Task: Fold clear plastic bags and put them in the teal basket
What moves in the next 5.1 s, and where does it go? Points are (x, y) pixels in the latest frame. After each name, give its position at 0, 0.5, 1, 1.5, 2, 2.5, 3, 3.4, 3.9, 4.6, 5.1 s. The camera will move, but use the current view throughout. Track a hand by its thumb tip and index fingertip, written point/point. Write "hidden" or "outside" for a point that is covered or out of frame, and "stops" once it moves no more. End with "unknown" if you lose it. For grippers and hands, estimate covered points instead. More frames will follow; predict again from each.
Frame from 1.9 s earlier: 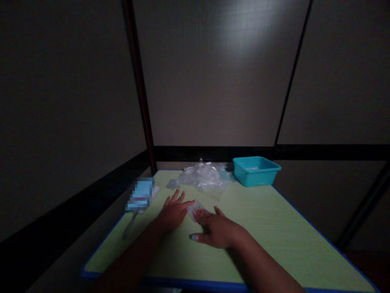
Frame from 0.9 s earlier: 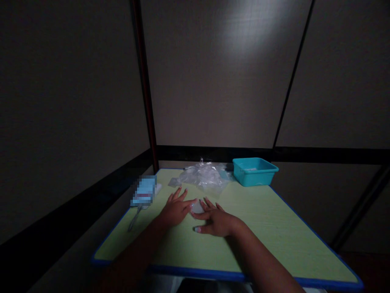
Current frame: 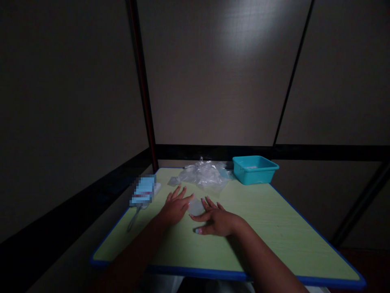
left hand: (188, 204)/(194, 195) (197, 216)/(203, 204) (192, 205)/(193, 194) (195, 206)/(198, 198) (191, 203)/(194, 192) (194, 212)/(195, 198) (195, 214)/(195, 196) (195, 214)/(194, 195) (196, 215)/(194, 195) (195, 213)/(194, 194) (189, 198)/(191, 195)

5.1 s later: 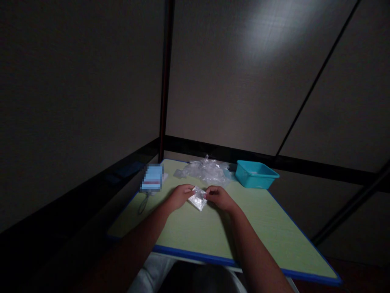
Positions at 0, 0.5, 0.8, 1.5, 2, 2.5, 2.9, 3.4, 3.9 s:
small folded clear plastic bag: (198, 199) (197, 192) (198, 192) (252, 196) (262, 195) (281, 190) (303, 194) (277, 181) (233, 193)
teal plastic basket: (256, 175) (256, 175) (256, 175) (256, 175) (257, 174) (259, 179) (250, 190) (232, 205) (232, 206)
left hand: (196, 192)/(197, 189) (195, 188)/(193, 189) (196, 190)/(195, 188) (232, 185)/(230, 181) (248, 178)/(246, 168) (256, 177)/(251, 174) (229, 191)/(228, 189) (215, 219)/(213, 215) (221, 226)/(214, 216)
right hand: (203, 196)/(207, 198) (201, 188)/(201, 190) (201, 187)/(201, 190) (258, 193)/(260, 198) (267, 193)/(265, 196) (288, 192)/(283, 190) (304, 195)/(302, 197) (282, 181)/(280, 181) (235, 189)/(238, 191)

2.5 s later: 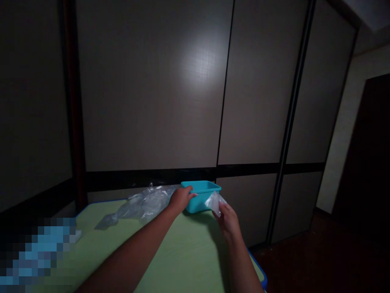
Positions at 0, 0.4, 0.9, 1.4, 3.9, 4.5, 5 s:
small folded clear plastic bag: (215, 203) (232, 200) (209, 195) (168, 226) (170, 247) (171, 246) (173, 243)
teal plastic basket: (200, 196) (180, 217) (162, 245) (162, 246) (163, 251) stops
left hand: (196, 195)/(192, 193) (157, 227)/(156, 225) (137, 280)/(136, 274) (145, 286)/(139, 273) (154, 260)/(162, 260) (152, 259)/(168, 260) (153, 261)/(167, 261)
right hand: (219, 203)/(218, 201) (232, 201)/(233, 202) (211, 194)/(211, 194) (170, 219)/(172, 221) (171, 240)/(169, 238) unknown

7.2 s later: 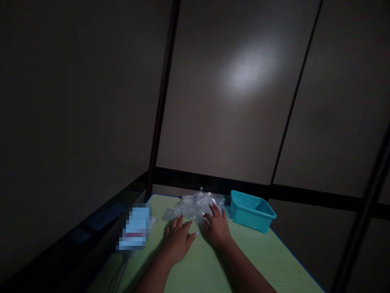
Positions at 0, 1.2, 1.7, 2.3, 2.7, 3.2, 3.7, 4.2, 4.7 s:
crumpled clear plastic bag: (205, 212) (207, 219) (203, 223) (206, 223) (203, 257) (206, 226) (212, 232) (206, 242) (201, 233)
left hand: (195, 234)/(193, 222) (203, 223)/(201, 215) (194, 216)/(193, 220) (192, 214)/(193, 219) (203, 230)/(203, 234) (191, 214)/(193, 217) (196, 219)/(204, 234) (193, 217)/(194, 215) (188, 213)/(187, 222)
right hand: (206, 221)/(205, 217) (214, 222)/(210, 206) (214, 224)/(209, 213) (221, 216)/(217, 220) (208, 243)/(206, 261) (216, 218)/(216, 226) (217, 216)/(208, 224) (205, 234)/(204, 233) (206, 229)/(205, 226)

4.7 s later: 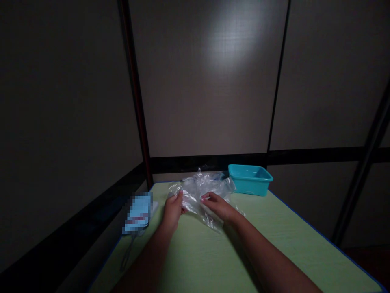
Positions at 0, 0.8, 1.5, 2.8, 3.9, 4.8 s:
left hand: (184, 191)/(186, 199) (179, 192)/(181, 195) (192, 193)/(194, 199) (195, 199)/(194, 196) (196, 200)/(194, 196) (188, 196)/(188, 194)
right hand: (202, 202)/(203, 200) (209, 194)/(215, 205) (204, 200)/(207, 202) (211, 191)/(214, 192) (214, 186)/(203, 196) (227, 177)/(223, 183)

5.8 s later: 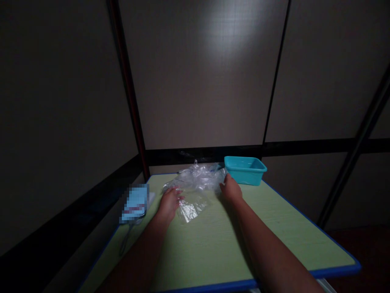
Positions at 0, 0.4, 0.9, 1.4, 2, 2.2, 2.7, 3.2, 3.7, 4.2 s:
crumpled clear plastic bag: (194, 196) (195, 196) (195, 199) (200, 200) (203, 207) (204, 209) (204, 222) (200, 219) (199, 216) (201, 215)
right hand: (221, 184)/(223, 180) (216, 187)/(215, 179) (211, 179)/(212, 181) (208, 186)/(210, 188) (211, 196)/(211, 195) (209, 197)/(209, 196) (208, 197)/(211, 198) (213, 204)/(215, 201) (208, 200)/(203, 198) (208, 206)/(199, 200)

